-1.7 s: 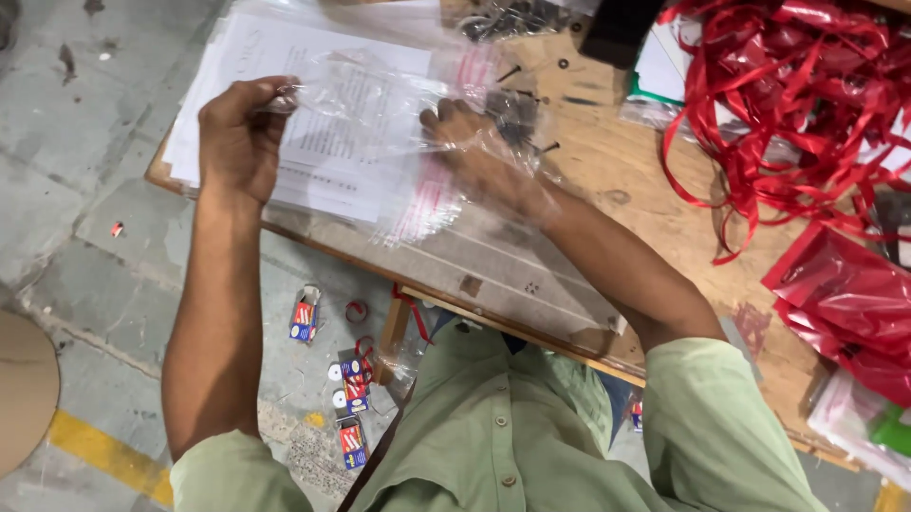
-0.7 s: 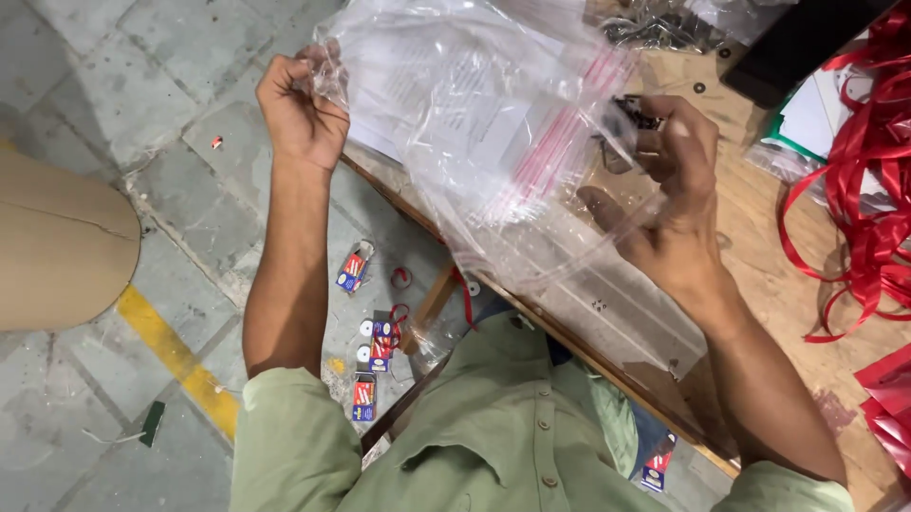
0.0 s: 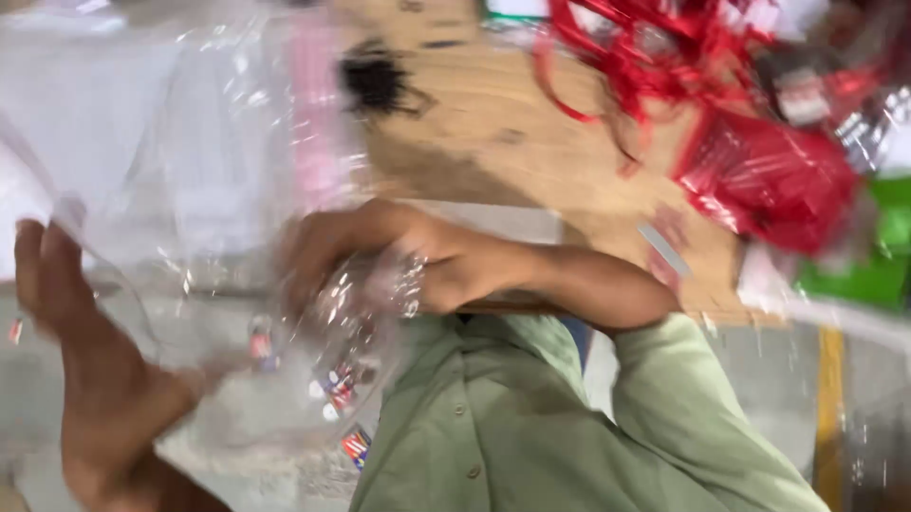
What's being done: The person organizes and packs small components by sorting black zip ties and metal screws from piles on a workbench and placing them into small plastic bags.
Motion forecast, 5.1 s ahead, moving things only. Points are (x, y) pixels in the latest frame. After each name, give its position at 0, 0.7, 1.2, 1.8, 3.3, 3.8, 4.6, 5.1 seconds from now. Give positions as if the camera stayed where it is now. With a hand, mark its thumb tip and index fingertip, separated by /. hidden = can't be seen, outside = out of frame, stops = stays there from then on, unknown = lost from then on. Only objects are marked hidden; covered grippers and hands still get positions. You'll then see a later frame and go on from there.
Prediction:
large clear plastic bag: (214, 213) (477, 128) (458, 202) (444, 237) (362, 247) (360, 263) (388, 178) (391, 217)
left hand: (226, 339)/(43, 220) (331, 263)/(311, 227) (292, 341)/(275, 328) (265, 354)/(248, 343) (160, 238)/(180, 201) (269, 254)/(277, 239) (263, 239)/(218, 194) (307, 300)/(287, 264)
right hand: (403, 298)/(314, 299) (749, 136)/(663, 44) outside (505, 109)/(408, 11) (498, 218)/(485, 217) (497, 284)/(498, 268) (534, 163)/(538, 152) (546, 189)/(553, 139)

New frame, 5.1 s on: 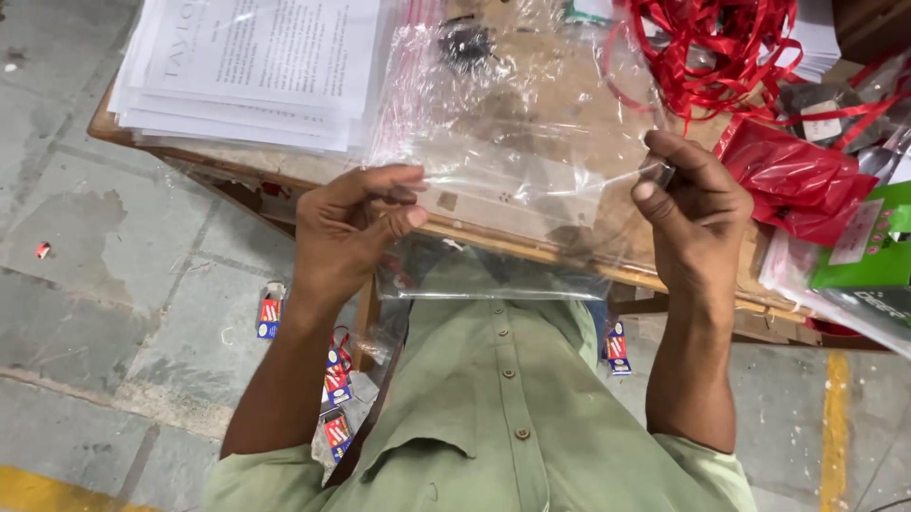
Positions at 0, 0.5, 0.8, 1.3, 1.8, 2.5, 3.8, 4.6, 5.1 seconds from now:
large clear plastic bag: (512, 164) (508, 184) (508, 183) (512, 179) (567, 273) (545, 324) (674, 309) (637, 317) (521, 285)
wooden drawer: (576, 259) (576, 259) (576, 259) (576, 259) (576, 259) (576, 259) (595, 255) (574, 280) (579, 306)
left hand: (420, 210)/(413, 175) (428, 229)/(431, 195) (480, 237)/(458, 170) (456, 209)/(455, 193) (506, 291)/(509, 264) (463, 316)/(485, 290) (477, 260)/(478, 247) (438, 256)/(445, 265) (436, 297)/(443, 306)
right hand: (646, 182)/(665, 139) (601, 212)/(661, 141) (606, 210)/(593, 192) (563, 237)/(579, 180) (601, 298)/(610, 261) (585, 367)/(572, 341) (669, 354)/(680, 350) (671, 361)/(673, 357) (568, 314)/(566, 322)

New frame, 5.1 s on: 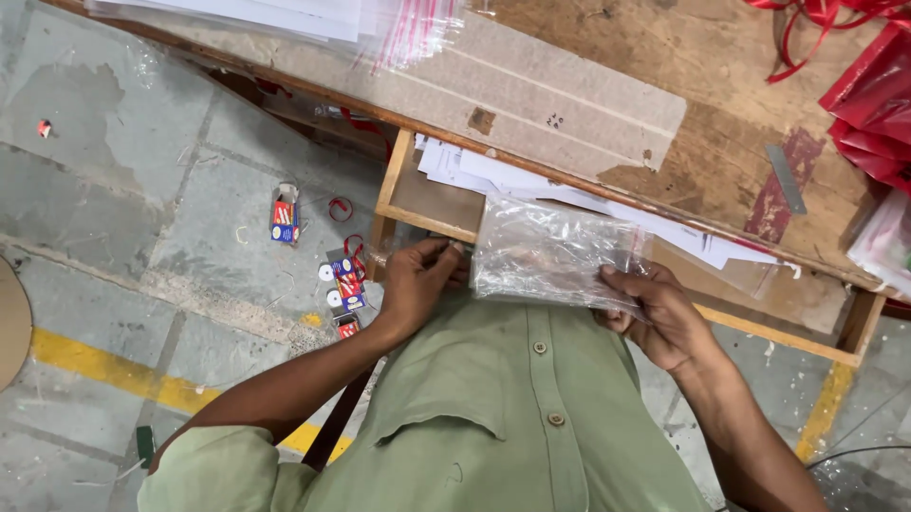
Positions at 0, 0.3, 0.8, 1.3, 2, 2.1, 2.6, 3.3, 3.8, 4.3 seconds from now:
large clear plastic bag: (558, 256) (551, 233) (505, 217) (490, 198) hidden hidden hidden hidden hidden hidden
wooden drawer: (626, 256) (624, 253) (634, 274) (606, 234) hidden hidden hidden hidden hidden hidden
small bunch of black screws: hidden hidden hidden hidden hidden hidden hidden (576, 108) (541, 78) (634, 139)
left hand: (457, 247)/(465, 253) (458, 252)/(465, 260) (478, 280)/(473, 274) (477, 212)/(495, 209) (503, 207)/(526, 160) (515, 232)/(533, 181) (461, 54)/outside (533, 116)/(562, 79) (509, 147)/(514, 136) (585, 156)/(607, 129)
right hand: (612, 271)/(608, 280) (602, 266)/(596, 277) (557, 227)/(550, 219) (658, 279)/(672, 252) (675, 257)/(674, 245) (665, 225)/(667, 207) (479, 44)/(466, 4) (578, 134)/(580, 93) (554, 82)/(555, 70) (640, 149)/(644, 128)

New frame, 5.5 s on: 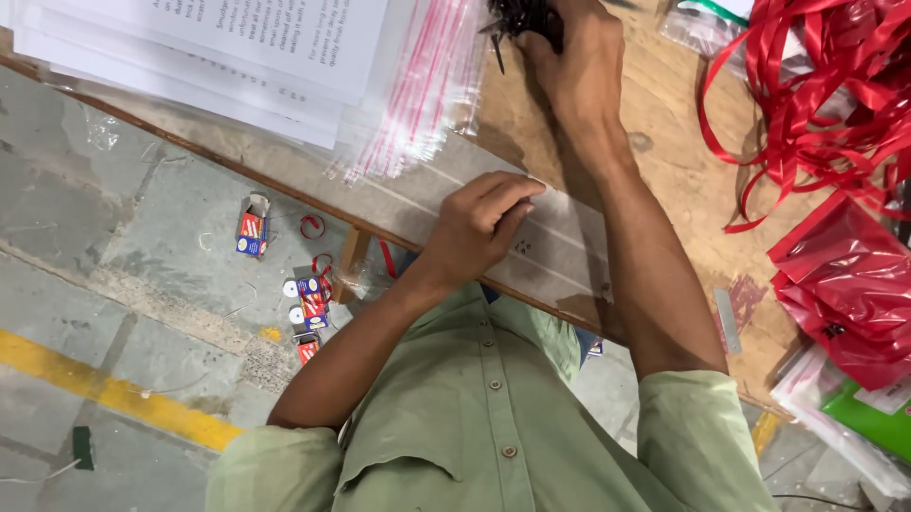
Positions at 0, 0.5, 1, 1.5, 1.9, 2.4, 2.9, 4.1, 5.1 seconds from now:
left hand: (530, 204)/(537, 188) (534, 203)/(541, 186) (591, 223)/(601, 203) (597, 228)/(609, 209) (597, 229)/(610, 210) (598, 229)/(611, 210) (601, 227)/(615, 208) (604, 230)/(617, 211) (647, 223)/(655, 207)
right hand: (529, 36)/outside (632, 80)/(626, 70) (687, 199)/(691, 183) (726, 220)/(721, 206) (726, 196)/(727, 179) (722, 205)/(727, 187) (725, 210)/(727, 179) (689, 247)/(689, 216) (672, 232)/(678, 216)

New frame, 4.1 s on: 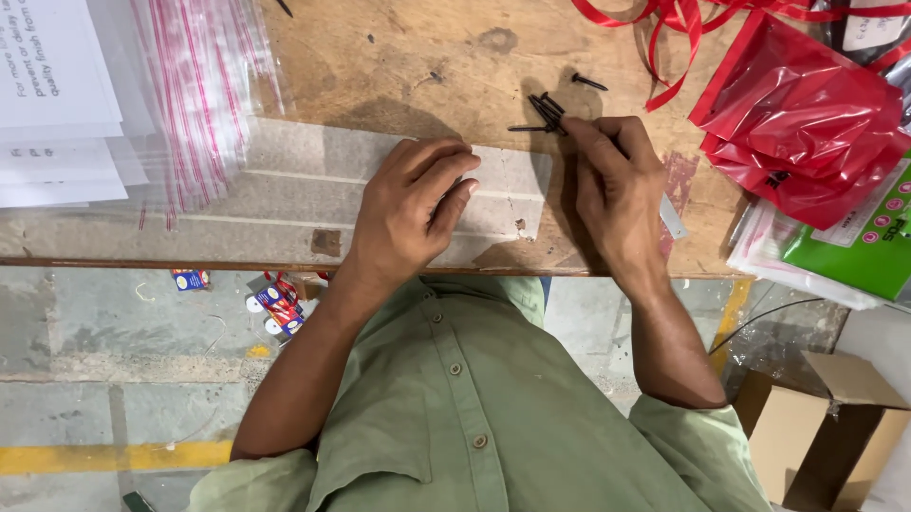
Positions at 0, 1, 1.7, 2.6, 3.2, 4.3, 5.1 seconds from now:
small bunch of black screws: (545, 114) (545, 132) (547, 132) (538, 134) (537, 135) (536, 135) (569, 95)
left hand: (473, 184)/(473, 160) (528, 150)/(529, 130) (517, 149)/(530, 134) (523, 149)/(531, 95) (523, 150)/(528, 110) (525, 153)/(523, 113) (502, 141)/(515, 105)
right hand: (586, 157)/(570, 124) (560, 148)/(558, 129) (575, 117)/(582, 92) (570, 119)/(567, 102) (581, 118)/(586, 58) (570, 116)/(567, 92) (557, 108)/(580, 75)

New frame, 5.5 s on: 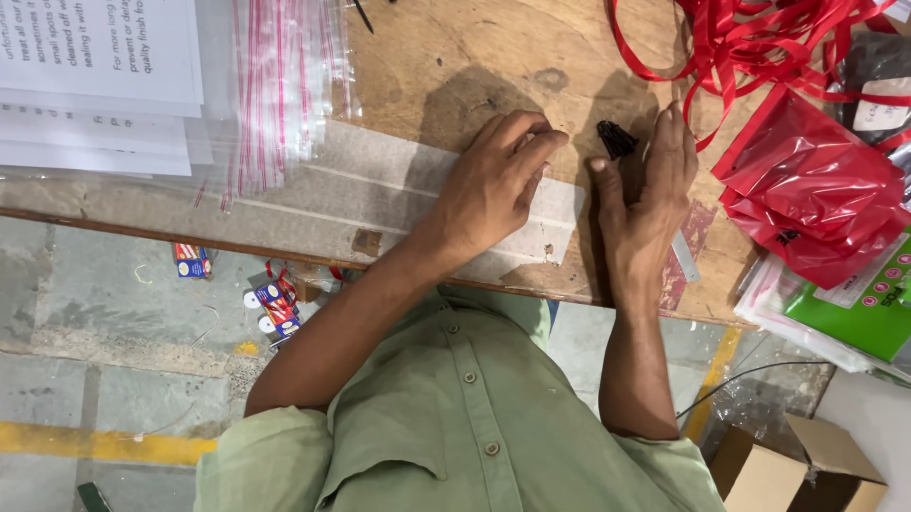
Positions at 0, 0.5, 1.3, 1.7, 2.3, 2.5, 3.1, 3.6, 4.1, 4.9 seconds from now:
small bunch of black screws: hidden hidden hidden hidden hidden hidden (373, 46) (333, 137) stops
left hand: (538, 169)/(564, 136) (535, 161)/(563, 130) (362, 130)/(364, 114) (355, 104)/(336, 63) (339, 106)/(347, 79) (335, 103)/(346, 76) (317, 30)/outside (260, 129)/(333, 75) (227, 142)/(329, 73) (223, 148)/(333, 76)
right hand: (596, 161)/(657, 116) (565, 171)/(640, 109) outside (389, 62)/(375, 51) outside outside (391, 23)/(390, 4) (363, 40)/(352, 15) (364, 131)/(353, 104) outside

